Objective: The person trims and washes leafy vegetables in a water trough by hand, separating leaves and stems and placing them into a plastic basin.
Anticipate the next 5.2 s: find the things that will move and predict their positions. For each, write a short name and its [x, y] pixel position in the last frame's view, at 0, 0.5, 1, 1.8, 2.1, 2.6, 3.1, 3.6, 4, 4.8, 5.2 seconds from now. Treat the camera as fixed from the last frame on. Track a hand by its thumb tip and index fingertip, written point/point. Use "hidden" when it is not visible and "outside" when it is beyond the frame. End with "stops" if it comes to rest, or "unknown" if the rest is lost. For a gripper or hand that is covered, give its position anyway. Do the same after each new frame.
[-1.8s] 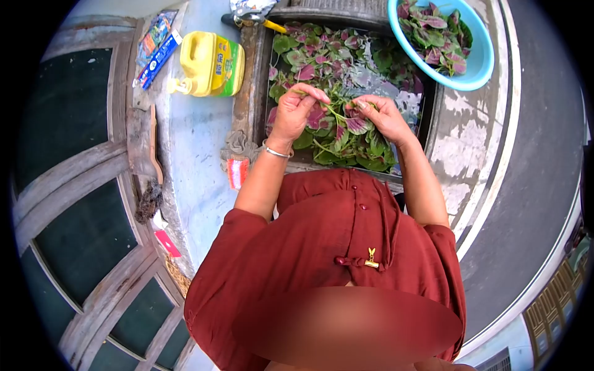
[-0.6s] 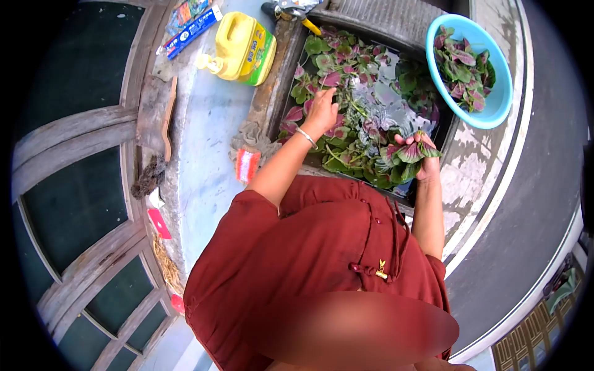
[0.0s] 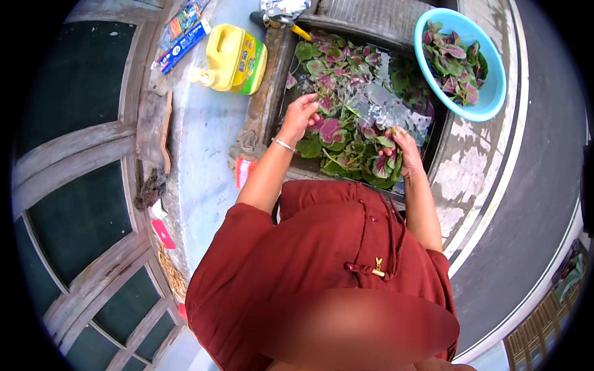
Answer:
bunch of green and purple amaranth leaves: [388, 160] [370, 124] [374, 130] [370, 140] [387, 140] [371, 137] [383, 138] [376, 136] [370, 133] [391, 135] [377, 134]
leafy amaranth stem: [332, 108] [358, 108] [360, 118] [360, 118] [350, 111] [356, 123] [355, 127] [361, 121] stops
left hand: [318, 104]/[316, 96] [357, 134]/[363, 114] [341, 118]/[349, 107] [349, 119]/[350, 118] [334, 111]/[337, 109] [349, 125]/[349, 121] [343, 118]/[342, 123] [345, 121]/[348, 120] [355, 126]/[356, 123] stops
right hand: [394, 130]/[389, 133] [366, 114]/[370, 110] [391, 124]/[382, 124] [383, 118]/[379, 116] [407, 118]/[395, 113] [363, 126]/[364, 118] [384, 116]/[378, 118] [370, 131]/[371, 125] [367, 128]/[371, 125] [385, 124]/[384, 122] [373, 130]/[376, 122]

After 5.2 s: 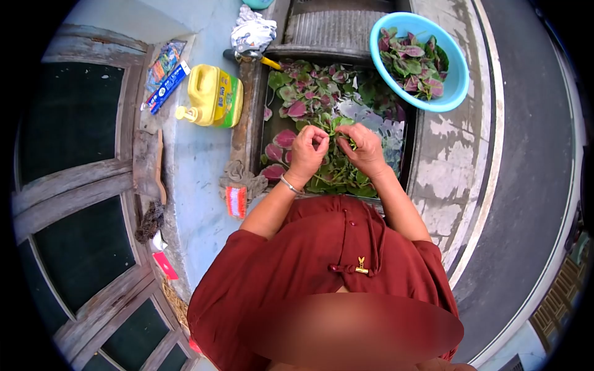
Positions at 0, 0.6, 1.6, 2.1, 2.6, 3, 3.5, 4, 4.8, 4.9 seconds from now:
bunch of green and purple amaranth leaves: [346, 143] [361, 131] [360, 132] [352, 134] [352, 136] [363, 127] [351, 138] [343, 137] [410, 68] [410, 66]
left hand: [327, 139]/[323, 137] [326, 135]/[323, 133] [327, 136]/[329, 134] [328, 137]/[333, 136] [329, 138]/[330, 139] [332, 138]/[333, 136] [325, 138]/[324, 135] [330, 141]/[329, 138] [325, 159]/[325, 155] [326, 158]/[325, 155]
right hand: [342, 140]/[343, 131] [353, 129]/[354, 126] [354, 127]/[356, 124] [345, 134]/[344, 126] [341, 135]/[343, 131] [354, 125]/[357, 122] [349, 134]/[348, 126] [342, 140]/[349, 135] [395, 72]/[402, 59] [393, 74]/[402, 59]

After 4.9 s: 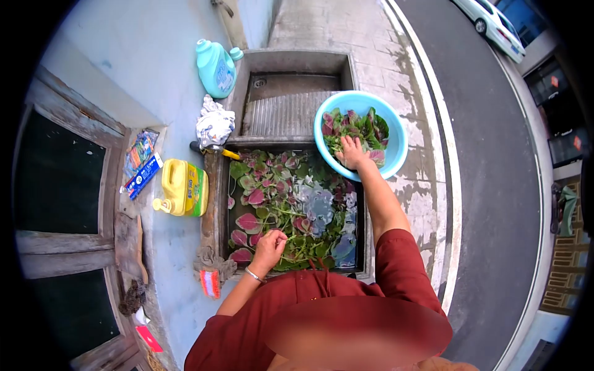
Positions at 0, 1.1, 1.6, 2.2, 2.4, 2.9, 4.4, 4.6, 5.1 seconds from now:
bunch of amaranth leaves with stalks: hidden hidden hidden [274, 239] [280, 242] [331, 240] [297, 240] [309, 238] [307, 240]
purple-leaved amaranth sprig: hidden [219, 245] [219, 245] [219, 245] [219, 245] [219, 245] [219, 245] [231, 242] [247, 236]
left hand: [285, 241]/[283, 238] [285, 252]/[284, 250] [260, 227]/[259, 218] [262, 226]/[263, 224] [277, 229]/[279, 229] [278, 236]/[274, 228] [288, 245]/[290, 238] [253, 253]/[256, 244] [252, 236]/[254, 233]
right hand: [337, 154]/[344, 138] [351, 125]/[361, 109] [322, 164]/[320, 168] [287, 229]/[285, 234] [276, 230]/[272, 226] [335, 220]/[329, 223] [298, 219]/[298, 229] [313, 219]/[310, 229] [309, 221]/[306, 231]

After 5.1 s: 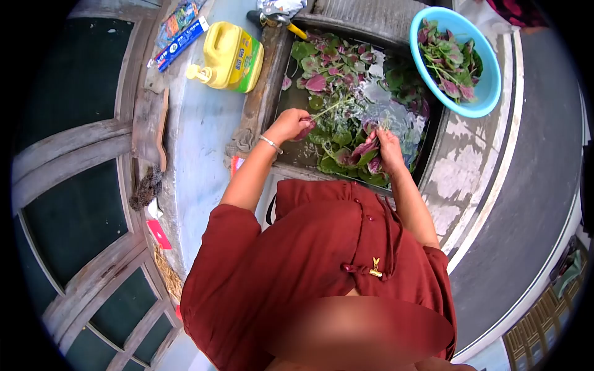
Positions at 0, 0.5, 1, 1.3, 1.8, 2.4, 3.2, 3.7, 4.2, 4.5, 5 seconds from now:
bunch of amaranth leaves with stalks: [369, 148] [370, 142] [398, 150] [383, 146] [372, 151] [400, 165] [397, 179] [362, 174] [369, 173] [382, 167] [385, 162]
purple-leaved amaranth sprig: [311, 122] [365, 141] hidden hidden hidden hidden hidden hidden hidden hidden hidden
green-leaved amaranth sprig: hidden hidden hidden hidden hidden [334, 154] [331, 142] [349, 149] [353, 148] [343, 128] [372, 138]
left hand: [305, 125]/[307, 123] [353, 134]/[357, 132] [331, 124]/[338, 118] [331, 118]/[340, 113] [345, 124]/[350, 114] [332, 146]/[338, 137] [322, 150]/[323, 151] [338, 157]/[337, 157] [339, 158]/[344, 157] [334, 143]/[335, 130] [367, 145]/[364, 143]
right hand: [379, 127]/[372, 137] [369, 118]/[367, 124] [413, 126]/[407, 131] [386, 129]/[382, 126] [365, 124]/[358, 136] [407, 143]/[401, 151] [403, 158]/[397, 162] [369, 150]/[357, 147] [384, 153]/[377, 151] [404, 153]/[399, 150] [393, 141]/[385, 135]

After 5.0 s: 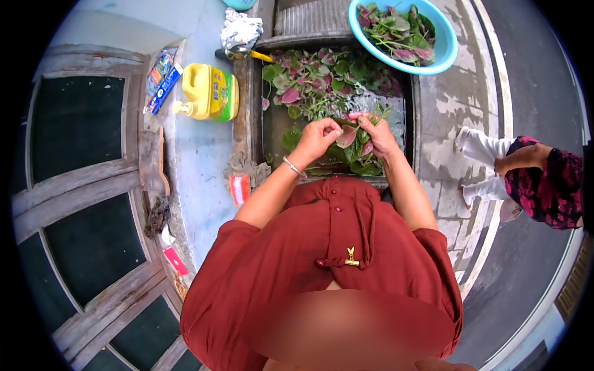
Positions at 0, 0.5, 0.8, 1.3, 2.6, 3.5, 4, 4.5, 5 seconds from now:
bunch of amaranth leaves with stalks: [360, 141] [348, 143] [375, 135] [373, 147] [384, 139] [373, 151] [366, 150] [367, 151] [388, 147]
left hand: [340, 132]/[338, 132] [328, 132]/[330, 127] [277, 136]/[256, 127] [312, 166]/[311, 164] [322, 162]/[324, 155] [306, 160]/[305, 158] [308, 163]/[311, 157] [286, 156]/[281, 155] [336, 166]/[341, 158]
right hand: [360, 118]/[352, 116] [347, 119]/[341, 124] [389, 114]/[381, 117] [376, 127]/[372, 128] [388, 124]/[385, 130] [375, 131]/[374, 139] [370, 131]/[369, 138] [371, 131]/[370, 140] [398, 127]/[391, 130]

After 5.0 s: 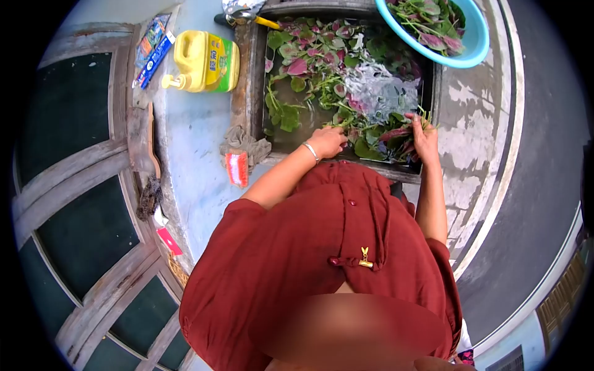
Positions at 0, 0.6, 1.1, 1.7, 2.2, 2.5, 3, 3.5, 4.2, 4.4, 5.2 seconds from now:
bunch of amaranth leaves with stalks: [402, 136] [423, 146] [423, 162] [373, 138] [384, 137] [382, 145] [380, 141] [378, 139] stops
amaranth sprig with large purple leaf: hidden [371, 148] [367, 142] [347, 120] [355, 113] [353, 119] [346, 110] [350, 106] [346, 103] [348, 103] [347, 109]
left hand: [342, 148]/[348, 140] [362, 147]/[369, 138] [360, 147]/[365, 143] [348, 131]/[354, 122] [327, 106]/[336, 98] [337, 107]/[351, 109] [340, 117]/[345, 94] [333, 111]/[343, 91] [336, 106]/[345, 98] [335, 106]/[344, 97] [341, 119]/[342, 111]
right hand: [415, 117]/[407, 118] [447, 132]/[434, 131] [446, 148]/[434, 147] [372, 111]/[366, 104] [394, 113]/[385, 109] [380, 126]/[372, 125] [383, 123]/[375, 117] [388, 120]/[380, 114] [384, 119]/[376, 115] [386, 119]/[379, 115] [383, 118]/[374, 115]

